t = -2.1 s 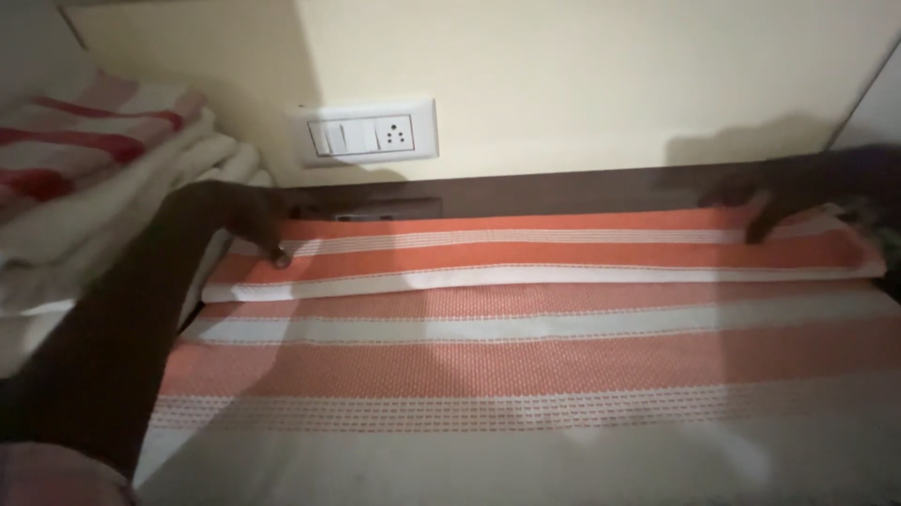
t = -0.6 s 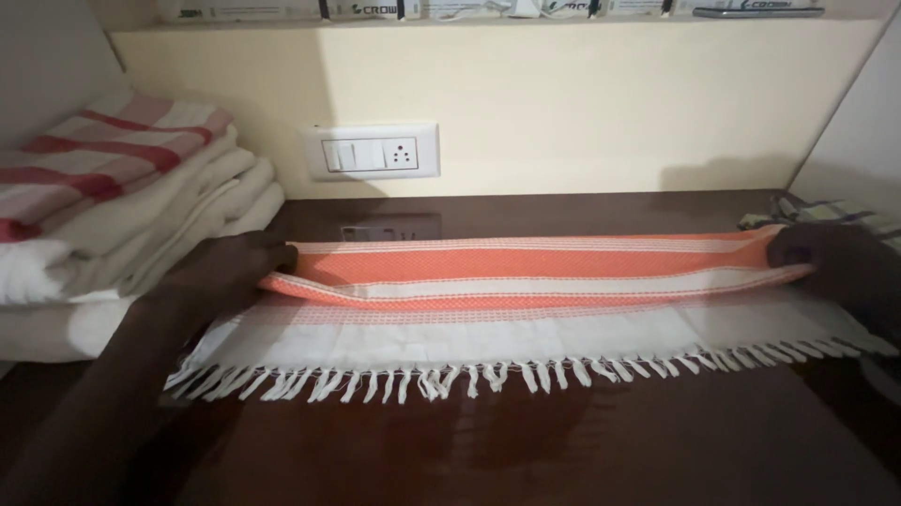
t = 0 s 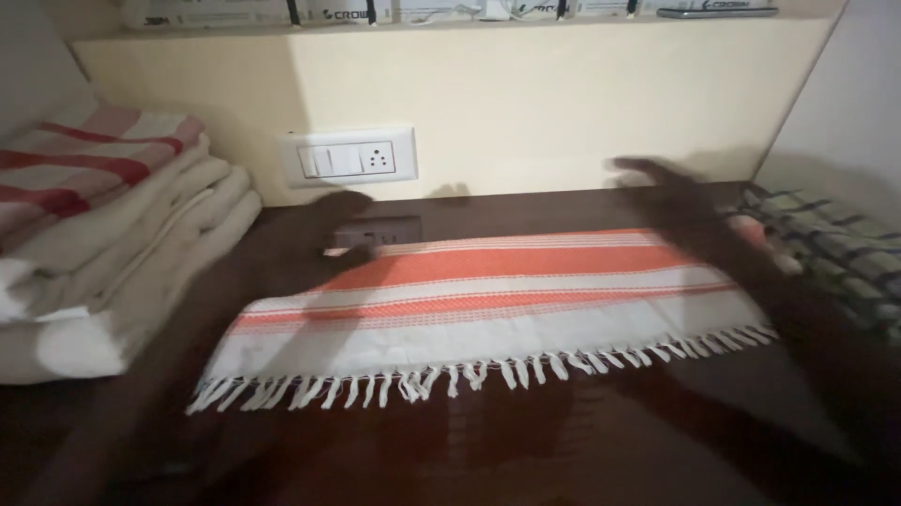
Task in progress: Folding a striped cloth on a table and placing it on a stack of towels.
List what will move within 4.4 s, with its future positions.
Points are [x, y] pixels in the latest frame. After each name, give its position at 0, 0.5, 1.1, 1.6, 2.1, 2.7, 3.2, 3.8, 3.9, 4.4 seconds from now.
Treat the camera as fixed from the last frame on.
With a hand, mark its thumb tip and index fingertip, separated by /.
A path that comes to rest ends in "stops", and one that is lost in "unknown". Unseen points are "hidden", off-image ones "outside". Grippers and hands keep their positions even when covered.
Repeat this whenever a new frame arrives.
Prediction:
orange and white striped cloth: [493, 302] [493, 302] [493, 302] [493, 302] [493, 302] [493, 302] [493, 302] [493, 302] [493, 302] [505, 284]
left hand: [368, 262]/[367, 211] [370, 270]/[386, 242] [332, 253]/[323, 218] [359, 268]/[361, 245] [361, 241]/[352, 209] [418, 261]/[397, 226] [319, 247]/[313, 234] [362, 358]/[394, 308] [326, 371]/[377, 311] [238, 337]/[241, 324]
right hand: [633, 199]/[617, 174] [609, 252]/[602, 231] [674, 215]/[686, 190] [624, 239]/[617, 221] [643, 222]/[645, 193] [455, 258]/[461, 233] [685, 226]/[683, 213] [734, 311]/[699, 282] [768, 324]/[742, 283] [771, 277]/[757, 263]

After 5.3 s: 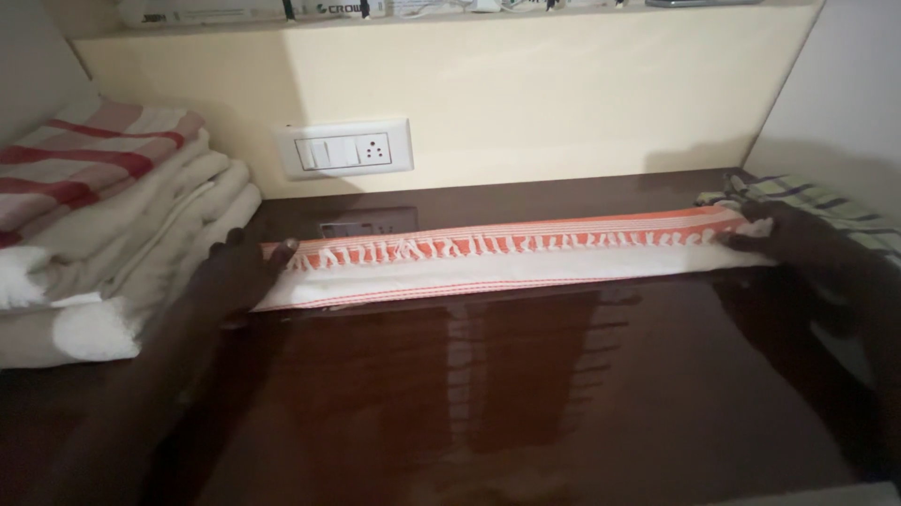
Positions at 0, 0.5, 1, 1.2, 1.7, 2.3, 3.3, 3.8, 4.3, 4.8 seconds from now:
left hand: [288, 253]/[253, 239] [277, 265]/[273, 243] [419, 280]/[407, 236] [374, 287]/[373, 257] [291, 266]/[293, 246] [309, 251]/[309, 216] [344, 253]/[329, 229] [325, 245]/[321, 233] [331, 244]/[328, 227] [400, 260]/[403, 235]
right hand: [723, 241]/[727, 218] [739, 232]/[763, 229] [519, 267]/[532, 225] [531, 274]/[533, 236] [689, 225]/[675, 229] [682, 218]/[686, 196] [548, 261]/[548, 228] [666, 227]/[661, 217] [697, 208]/[712, 199] [615, 229]/[617, 215]

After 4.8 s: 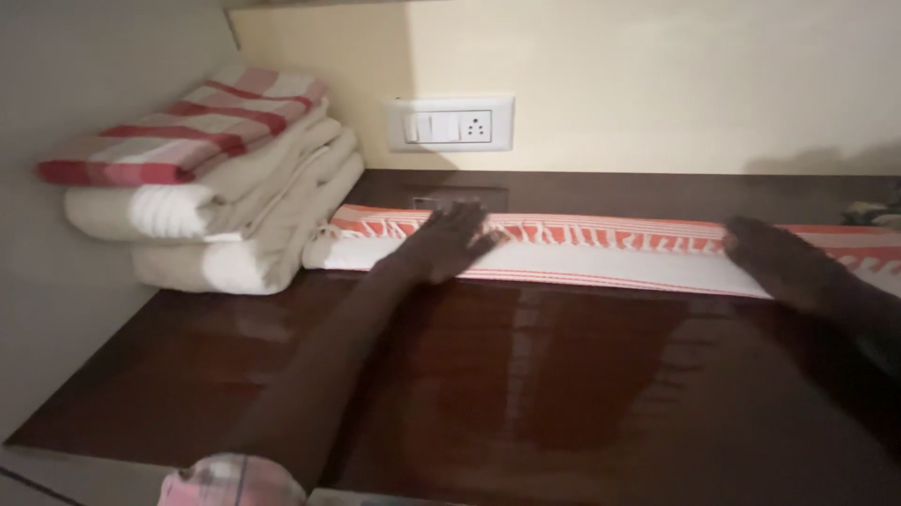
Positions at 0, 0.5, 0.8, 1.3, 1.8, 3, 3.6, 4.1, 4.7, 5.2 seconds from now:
orange and white striped cloth: [598, 253] [598, 253] [598, 253] [598, 253] [598, 253] [598, 253] [598, 253] [650, 245] [686, 237] [678, 256]
left hand: [486, 248]/[491, 223] [400, 219]/[387, 201] [486, 237]/[485, 216] [522, 255]/[516, 220] [508, 258]/[513, 224] [516, 254]/[516, 226] [403, 216]/[390, 211] [388, 242]/[390, 226] [368, 202]/[370, 158] [417, 136]/[408, 134]
right hand: [731, 247]/[734, 232] [725, 243]/[730, 221] [624, 248]/[624, 212] [608, 259]/[603, 238] [825, 242]/[821, 238] [657, 208]/[659, 195] [523, 207]/[525, 202] [532, 200]/[530, 199] [533, 201]/[530, 196] [567, 185]/[561, 190]

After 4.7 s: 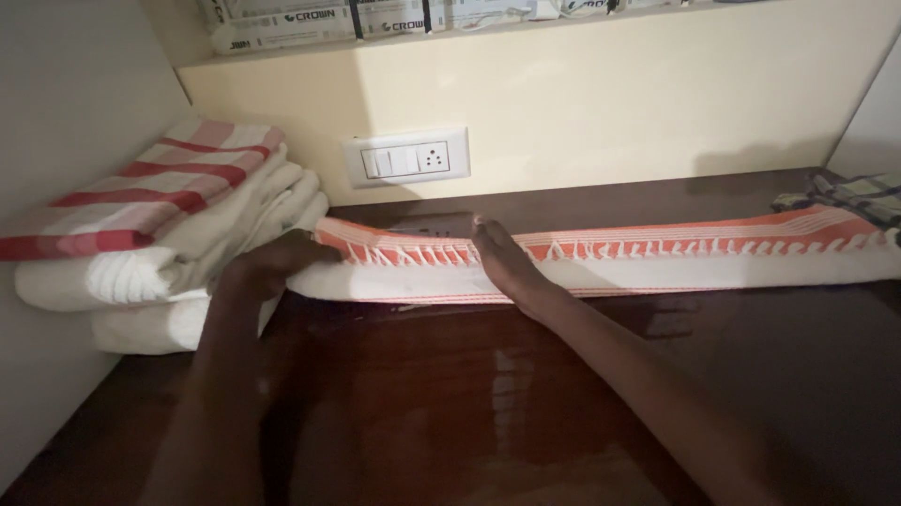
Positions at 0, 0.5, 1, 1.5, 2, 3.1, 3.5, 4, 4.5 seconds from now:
orange and white striped cloth: [584, 263] [610, 271] [682, 257] [664, 249] [651, 254] [625, 265] stops
left hand: [307, 247]/[305, 202] [353, 174]/[345, 172] [564, 260]/[546, 192] [497, 267]/[492, 224] [486, 280]/[513, 247] [522, 260]/[517, 229] [528, 268]/[518, 231] [501, 276]/[500, 251] [537, 278]/[536, 245]
right hand: [477, 225]/[476, 219] [506, 206]/[505, 209] [698, 171]/[603, 155] [621, 219]/[612, 194] [623, 229]/[635, 199] [535, 264]/[533, 242] [599, 256]/[604, 229] [580, 272]/[566, 247] [572, 271]/[567, 243]

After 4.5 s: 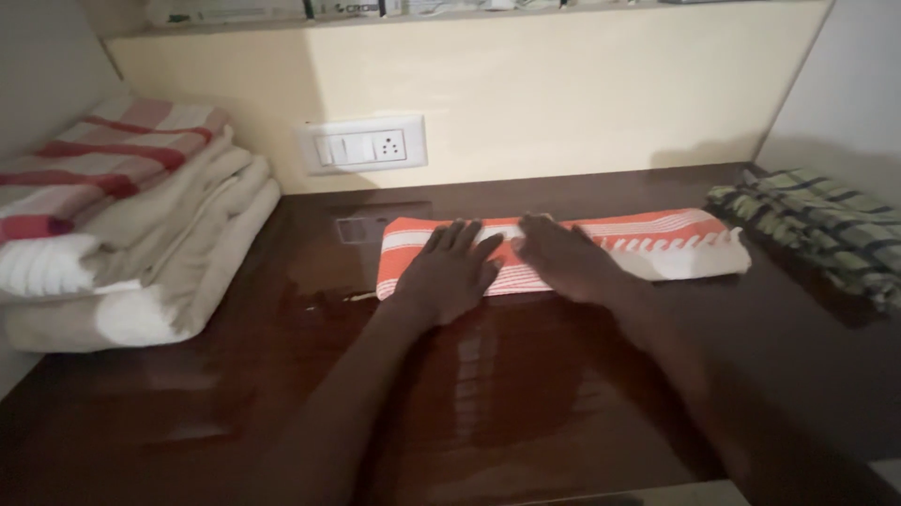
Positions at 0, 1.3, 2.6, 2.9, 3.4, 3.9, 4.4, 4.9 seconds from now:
orange and white striped cloth: [556, 254] [487, 251] [448, 256] [448, 256] [459, 259] [455, 247] [498, 238] [485, 271]
left hand: [495, 268]/[494, 236] [513, 244]/[514, 226] [465, 254]/[466, 220] [463, 247]/[461, 217] [431, 299]/[431, 232] [419, 302]/[425, 235] [433, 234]/[441, 202] [466, 233]/[453, 212]
right hand: [530, 260]/[524, 233] [562, 176]/[578, 161] [434, 301]/[434, 278] [447, 304]/[444, 268] [519, 309]/[503, 230] [529, 271]/[511, 228] [566, 150]/[564, 165] [523, 213]/[531, 206]

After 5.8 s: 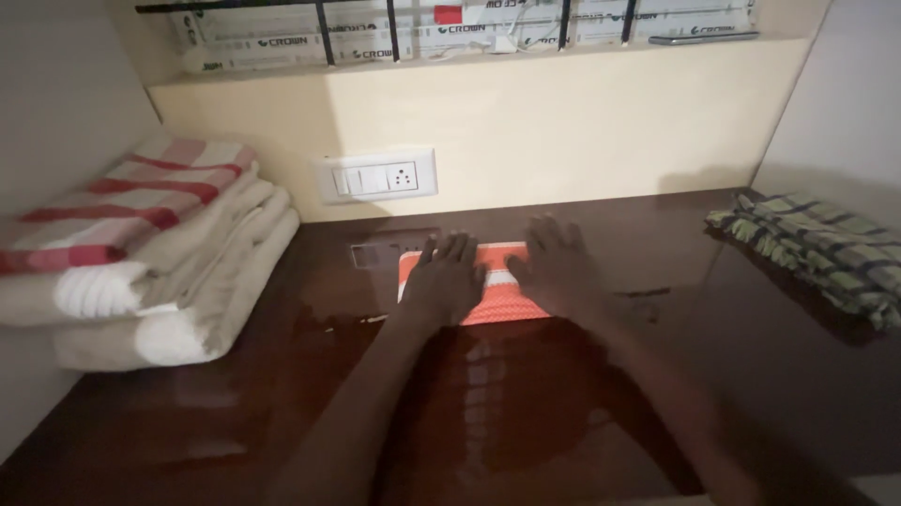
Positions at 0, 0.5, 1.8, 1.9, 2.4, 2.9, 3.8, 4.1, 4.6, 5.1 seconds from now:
orange and white striped cloth: [496, 282] [496, 282] [526, 306] [525, 307] [527, 306] [527, 306] [524, 296] [523, 299] [505, 272] [504, 268]
left hand: [482, 269]/[467, 236] [488, 277]/[475, 246] [496, 271]/[474, 249] [495, 271]/[475, 245] [511, 274]/[484, 245] [532, 303]/[495, 254] [574, 384]/[589, 313] [571, 394]/[590, 327] [474, 265]/[457, 271] [462, 277]/[460, 246]
right hand: [510, 266]/[526, 242] [510, 283]/[498, 260] [512, 264]/[535, 238] [512, 259]/[533, 232] [521, 252]/[516, 234] [503, 259]/[492, 241] [490, 272]/[466, 260] [495, 258]/[482, 242] [566, 219]/[583, 227] [496, 294]/[489, 250]

